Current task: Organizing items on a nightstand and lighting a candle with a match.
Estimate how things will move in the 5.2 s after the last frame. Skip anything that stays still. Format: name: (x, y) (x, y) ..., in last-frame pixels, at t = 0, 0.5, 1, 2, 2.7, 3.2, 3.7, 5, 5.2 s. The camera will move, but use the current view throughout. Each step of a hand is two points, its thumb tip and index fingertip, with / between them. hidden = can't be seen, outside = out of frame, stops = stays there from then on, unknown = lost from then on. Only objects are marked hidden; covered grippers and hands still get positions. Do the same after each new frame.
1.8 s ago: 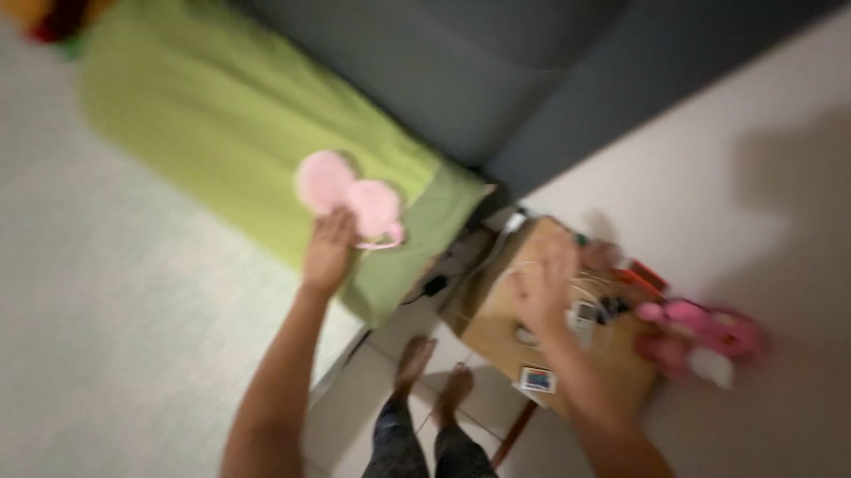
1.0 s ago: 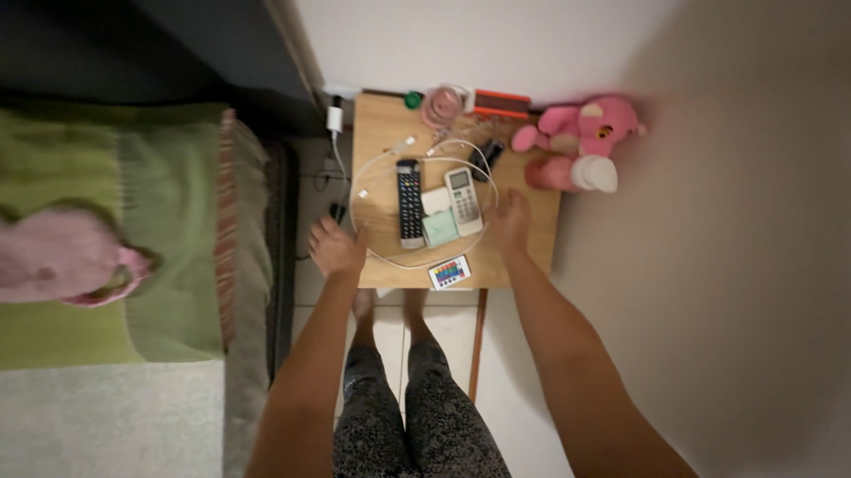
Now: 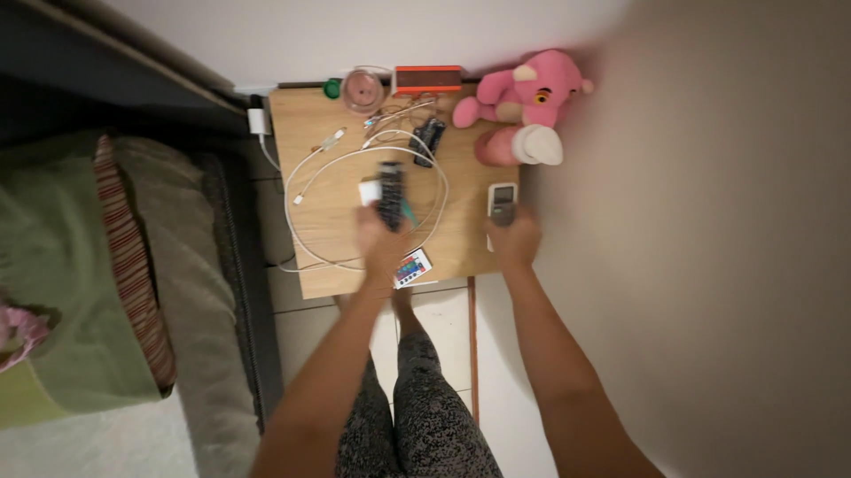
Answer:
black TV remote: (391, 199) (468, 206) (467, 216) stops
white charging cables: (362, 202) (362, 202) (362, 202) (288, 250) outside (0, 331) (77, 313) stops
small white square case: (370, 193) (370, 193) (370, 193) (370, 193) (370, 193) (370, 193) (382, 198) (286, 119) (283, 122)
dark hair claw clip: (427, 141) (427, 141) (427, 141) (427, 141) (427, 141) (427, 141) (427, 141) (312, 135) (313, 142)
left hand: (404, 220)/(381, 206) (476, 222)/(455, 198) (462, 227)/(441, 201) (355, 334)/(307, 273) (181, 386)/(149, 379) (158, 354)/(92, 367) (247, 303)/(195, 289) (292, 118)/(270, 109) (328, 105)/(311, 87)
right hand: (487, 221)/(509, 209) (487, 209)/(512, 200) (485, 211)/(511, 199) (340, 284)/(332, 282) (277, 334)/(268, 319) (372, 217)/(386, 186) (373, 206)/(391, 182) (310, 151)/(331, 120) (320, 169)/(348, 145)

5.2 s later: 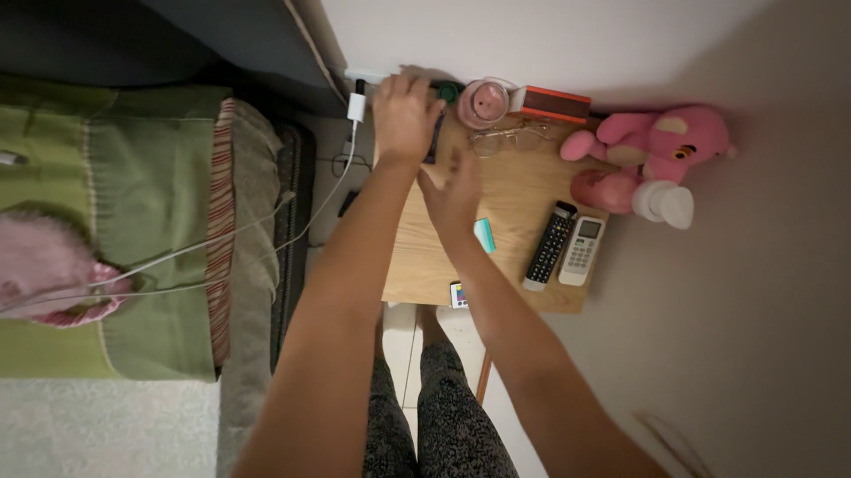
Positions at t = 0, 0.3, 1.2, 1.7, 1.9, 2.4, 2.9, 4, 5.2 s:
small remote with colorful buttons: (459, 293) (459, 293) (459, 293) (459, 293) (459, 293) (459, 293) (459, 293) (513, 243) (525, 246)
flat teal box: (484, 236) (468, 243) (467, 215) (457, 191) (449, 189) (438, 191) (411, 178) stops
dark hair claw clip: (435, 138) (435, 138) (435, 138) (435, 138) (425, 134) (434, 120) stops
left hand: (438, 102)/(427, 80) (444, 99)/(443, 99) (442, 96)/(436, 100) (403, 192)/(397, 169) (420, 172)/(435, 146) (408, 155)/(432, 117) (391, 202)/(401, 177) (499, 256)/(502, 228) (420, 276)/(407, 263)
right hand: (418, 168)/(454, 149) (472, 249)/(493, 236) (478, 226)/(476, 215) (452, 197)/(459, 175) (445, 180)/(455, 180) (431, 219)/(438, 194) (476, 280)/(485, 264) (535, 254)/(584, 232) (512, 149)/(515, 148)

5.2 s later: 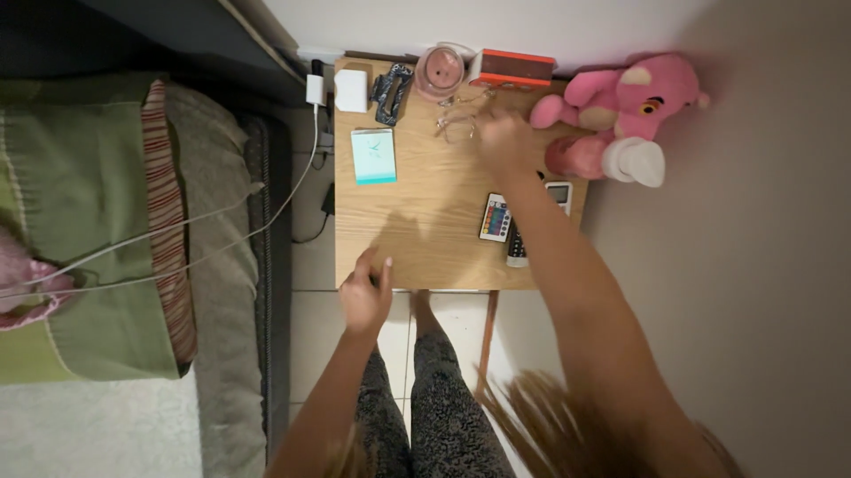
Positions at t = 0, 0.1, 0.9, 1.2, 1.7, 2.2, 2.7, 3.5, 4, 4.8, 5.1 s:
wire-frame eyeglasses: (465, 122) (471, 137) (483, 154) stops
red-orange matchbox: (513, 69) (513, 69) (513, 69) (513, 69) (513, 69) (513, 69) (509, 85) (515, 193) (457, 314) outside outside
pink candle in glass jar: (440, 72) (440, 72) (440, 72) (440, 72) (440, 72) (440, 72) (440, 72) (435, 106) (428, 153) stops
left hand: (392, 263)/(378, 249) (386, 270)/(373, 257) (383, 284)/(368, 276) (380, 284)/(370, 275) (384, 285)/(374, 278) (385, 283)/(373, 282) (412, 222)/(412, 202) (448, 125)/(426, 67) (438, 284)/(428, 250) outside outside
right hand: (477, 126)/(481, 124) (477, 136)/(476, 134) (469, 137)/(469, 106) (468, 119)/(476, 104) (448, 117)/(452, 104) (473, 119)/(475, 103) (517, 105)/(524, 69) (514, 202)/(524, 207) (465, 310)/(470, 284) outside/(398, 413) outside

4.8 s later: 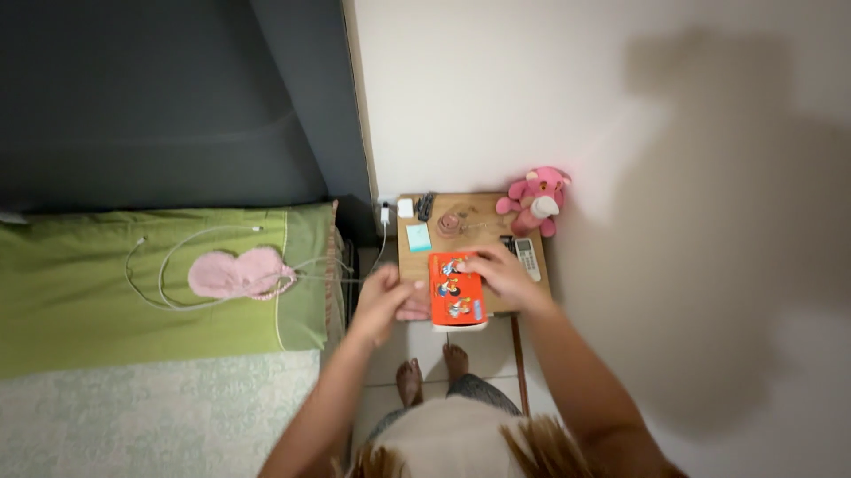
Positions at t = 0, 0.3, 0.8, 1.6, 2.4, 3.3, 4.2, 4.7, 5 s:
red-orange matchbox: (456, 289) (445, 272) (427, 259) (435, 279) (427, 236) (430, 265) (444, 200) (451, 196) (451, 196)
wooden match: hidden hidden hidden hidden (479, 242) (518, 209) (515, 191) stops
left hand: (425, 283)/(402, 285) (436, 270)/(419, 264) (414, 262)/(396, 278) (426, 282)/(408, 299) (418, 229)/(394, 229) (425, 246)/(429, 233) (438, 202)/(430, 210) (443, 210)/(430, 201) (460, 238)/(439, 216)
right hand: (459, 266)/(456, 253) (456, 262)/(457, 225) (479, 271)/(496, 250) (471, 280)/(468, 275) (478, 248)/(479, 247) (516, 207)/(519, 206) (523, 194)/(524, 196) (517, 192)/(518, 193) (516, 190)/(516, 192)

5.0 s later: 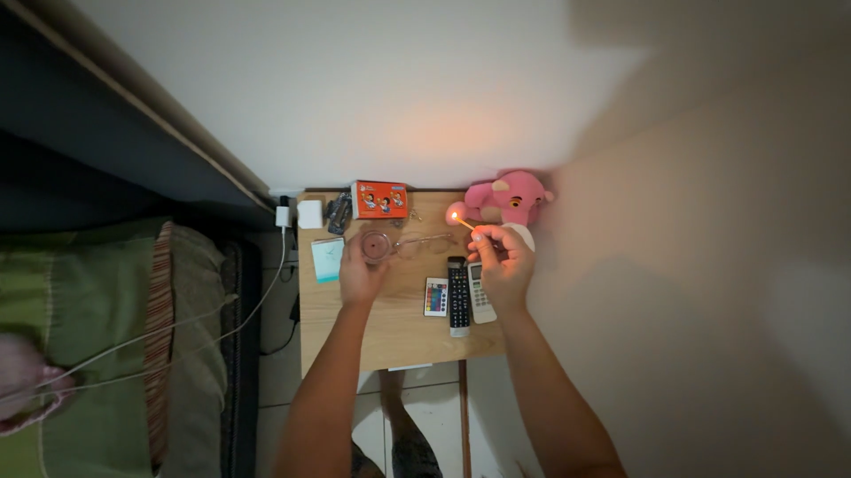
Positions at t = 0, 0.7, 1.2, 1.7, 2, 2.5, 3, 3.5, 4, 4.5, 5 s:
wooden match: (465, 224) (493, 294) (512, 375) (507, 374) (474, 463) outside outside (359, 469) (358, 466) (348, 477) outside
pink candle in glass jar: (375, 247) (346, 356) outside outside outside outside outside outside outside outside outside
left hand: (392, 261)/(362, 230) (371, 361)/(312, 340) outside outside outside outside outside outside outside outside outside
right hand: (474, 230)/(475, 234) (516, 299)/(516, 307) (548, 379)/(545, 390) (534, 379)/(537, 389) (498, 477)/outside outside outside outside (377, 473)/(374, 476) outside outside

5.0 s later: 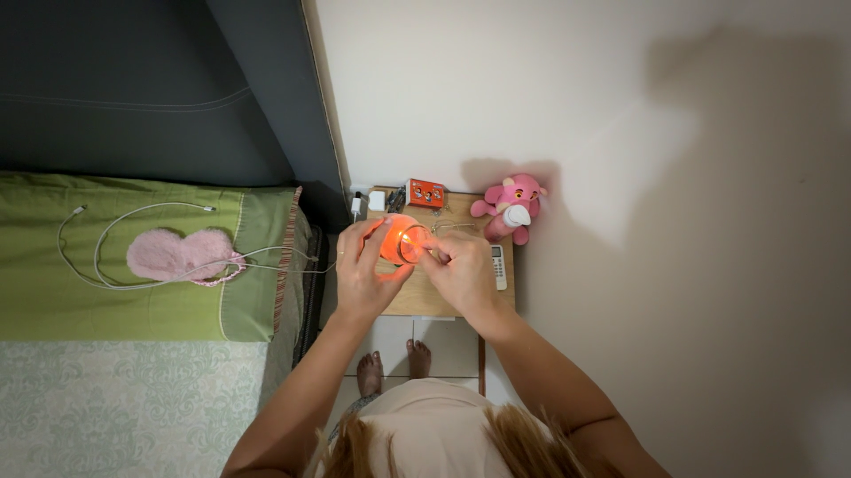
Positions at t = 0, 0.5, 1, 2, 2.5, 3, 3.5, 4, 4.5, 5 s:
wooden match: (415, 243) (415, 243) (417, 243) (416, 245) (416, 244) (417, 245) (423, 247) (502, 208) (465, 241) (470, 245)
pink candle in glass jar: (404, 240) (404, 241) (401, 240) (403, 242) (402, 241) (402, 242) (398, 242) (401, 227) (410, 232) (418, 228)
left hand: (408, 248)/(390, 225) (409, 250)/(389, 225) (406, 250)/(382, 226) (410, 252)/(388, 227) (409, 253)/(387, 228) (411, 254)/(387, 229) (409, 251)/(384, 229) (414, 242)/(390, 216) (418, 239)/(404, 221) (422, 238)/(410, 217)
right hand: (421, 250)/(420, 246) (419, 250)/(419, 248) (425, 249)/(424, 253) (423, 246)/(442, 268) (421, 248)/(441, 270) (421, 250)/(442, 270) (440, 251)/(453, 269) (536, 181)/(544, 196) (466, 240)/(468, 239) (475, 248)/(475, 247)

